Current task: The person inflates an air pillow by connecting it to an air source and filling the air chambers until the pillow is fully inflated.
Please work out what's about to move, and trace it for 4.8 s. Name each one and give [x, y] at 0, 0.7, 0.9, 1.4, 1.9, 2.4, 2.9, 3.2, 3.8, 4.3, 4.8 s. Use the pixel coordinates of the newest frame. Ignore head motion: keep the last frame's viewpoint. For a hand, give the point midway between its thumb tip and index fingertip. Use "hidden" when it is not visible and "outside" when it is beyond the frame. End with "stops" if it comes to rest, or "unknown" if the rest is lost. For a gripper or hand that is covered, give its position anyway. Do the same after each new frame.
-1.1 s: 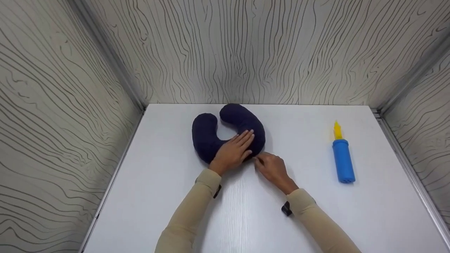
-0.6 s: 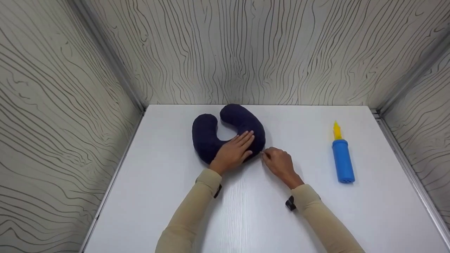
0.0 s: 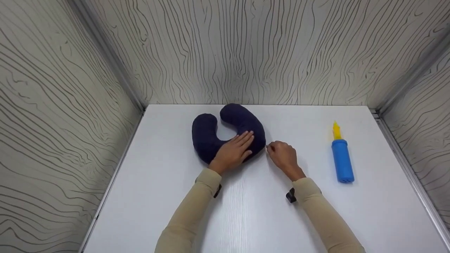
navy U-shaped neck pillow: [238, 138] [238, 138] [238, 137] [237, 138] [238, 138] [238, 137] [240, 139] [239, 141] [241, 139] [250, 141] [261, 145]
right hand: [273, 153] [275, 148] [275, 148] [276, 148] [278, 149] [285, 149] [271, 153] [263, 153] [261, 148] [271, 135] [275, 130]

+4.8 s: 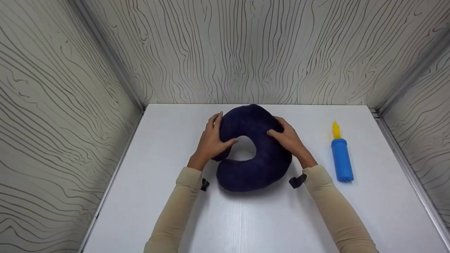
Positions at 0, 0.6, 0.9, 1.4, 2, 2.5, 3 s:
navy U-shaped neck pillow: [260, 144] [262, 143] [258, 136] [250, 126] [256, 126] [255, 134] [254, 136]
left hand: [235, 132] [237, 133] [231, 131] [225, 131] [231, 136] [233, 141] [231, 144]
right hand: [274, 130] [275, 129] [283, 128] [287, 142] [292, 135] [290, 138] [288, 140]

